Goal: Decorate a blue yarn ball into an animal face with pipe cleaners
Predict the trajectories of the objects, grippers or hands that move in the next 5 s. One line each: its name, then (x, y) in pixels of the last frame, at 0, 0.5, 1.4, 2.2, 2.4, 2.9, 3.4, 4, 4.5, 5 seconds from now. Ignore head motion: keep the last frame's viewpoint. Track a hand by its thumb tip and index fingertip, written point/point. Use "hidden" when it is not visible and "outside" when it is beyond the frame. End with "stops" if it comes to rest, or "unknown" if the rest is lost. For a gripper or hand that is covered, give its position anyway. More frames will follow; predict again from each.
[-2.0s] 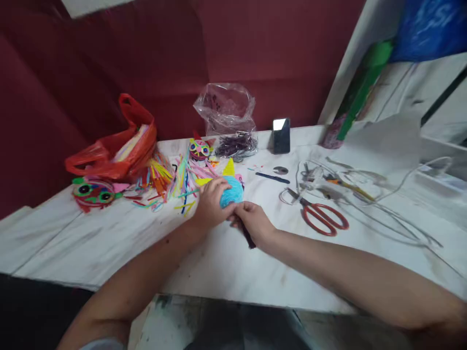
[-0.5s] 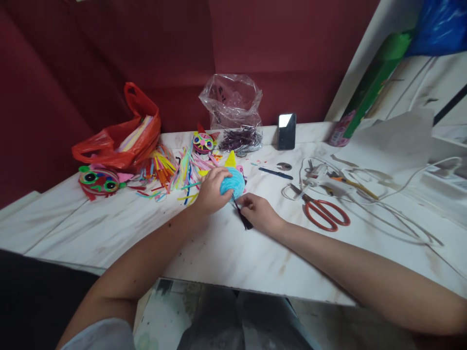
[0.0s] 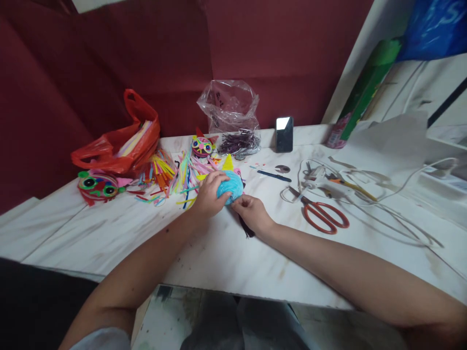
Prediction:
dark purple tassel: (246, 227) (246, 226) (245, 226) (248, 237) (249, 241) (249, 242) (254, 241) (260, 240) (264, 239) (252, 243)
left hand: (229, 192)/(229, 180) (225, 190)/(227, 180) (229, 194)/(228, 180) (231, 205)/(219, 215) (222, 198)/(222, 205) (229, 206)/(226, 214) (230, 210)/(227, 217) (261, 214)/(257, 213) (277, 218)/(266, 223) (264, 212)/(255, 216)
right hand: (231, 204)/(236, 209) (230, 203)/(235, 207) (230, 203)/(234, 208) (232, 212)/(235, 216) (231, 214)/(234, 219) (229, 212)/(233, 218) (238, 217)/(239, 221) (257, 218)/(258, 224) (319, 178)/(317, 175) (323, 182)/(325, 176)

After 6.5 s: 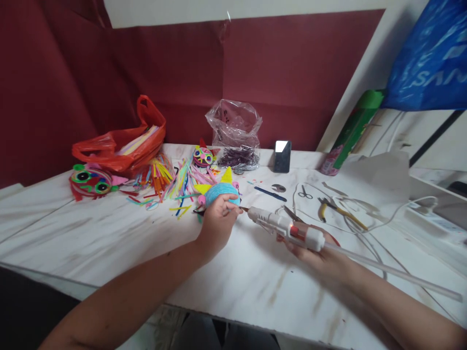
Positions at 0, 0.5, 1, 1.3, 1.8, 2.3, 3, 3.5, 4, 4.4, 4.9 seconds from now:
dark purple tassel: hidden hidden hidden hidden (228, 231) (227, 235) (234, 246) (253, 235) (237, 242) (234, 244) (231, 246)
white hot glue gun: hidden (286, 227) (287, 227) (298, 220) (325, 191) (326, 202) (336, 218) stops
left hand: (240, 209)/(237, 200) (239, 208)/(236, 200) (238, 208)/(235, 201) (238, 206)/(233, 200) (236, 199)/(229, 195) (238, 199)/(225, 182) (247, 211)/(222, 174) (237, 201)/(228, 188) (226, 201)/(231, 186) (219, 211)/(233, 190) (221, 214)/(231, 193)

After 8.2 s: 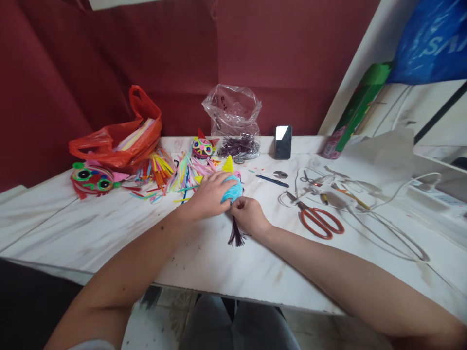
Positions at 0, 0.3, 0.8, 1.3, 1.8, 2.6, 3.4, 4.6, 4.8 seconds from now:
right hand: (233, 209)/(234, 213) (231, 209)/(234, 214) (235, 212)/(236, 213) (232, 208)/(235, 210) (230, 207)/(234, 210) (239, 203)/(237, 204) (248, 188)/(245, 190) (237, 198)/(243, 197) (242, 197)/(249, 197)

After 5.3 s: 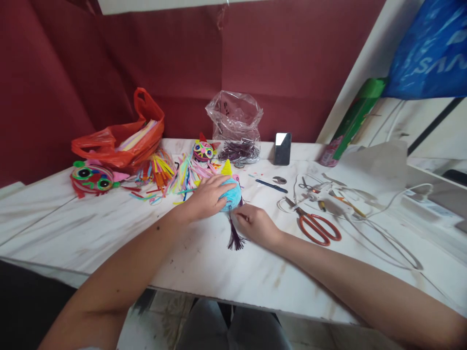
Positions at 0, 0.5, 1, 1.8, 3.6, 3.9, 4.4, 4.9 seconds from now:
right hand: (240, 215)/(233, 219) (239, 214)/(228, 209) stops

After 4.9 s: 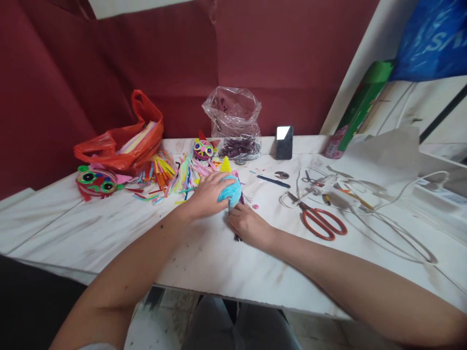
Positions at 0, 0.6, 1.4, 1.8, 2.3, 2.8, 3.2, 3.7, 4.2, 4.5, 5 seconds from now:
blue yarn ball with yellow ears: (229, 191) (229, 191) (226, 189) (226, 189) (228, 170) (232, 161) (232, 164) (245, 164) (242, 168) stops
dark purple tassel: (237, 235) (238, 235) (237, 229) (232, 222) (228, 213) (243, 208) (215, 207) (224, 211) (239, 221) (236, 206) (235, 208)
left hand: (227, 200)/(236, 183) (230, 195)/(235, 182) (218, 192)/(213, 184) (213, 187)/(206, 180) (212, 172)/(207, 163) (217, 178)/(213, 158) (222, 182)/(217, 159) (222, 180)/(214, 166) (238, 191)/(231, 194) (241, 194)/(232, 196) (238, 190)/(233, 196)
right hand: (229, 221)/(233, 228) (229, 221)/(233, 227) (244, 198)/(238, 188) unknown

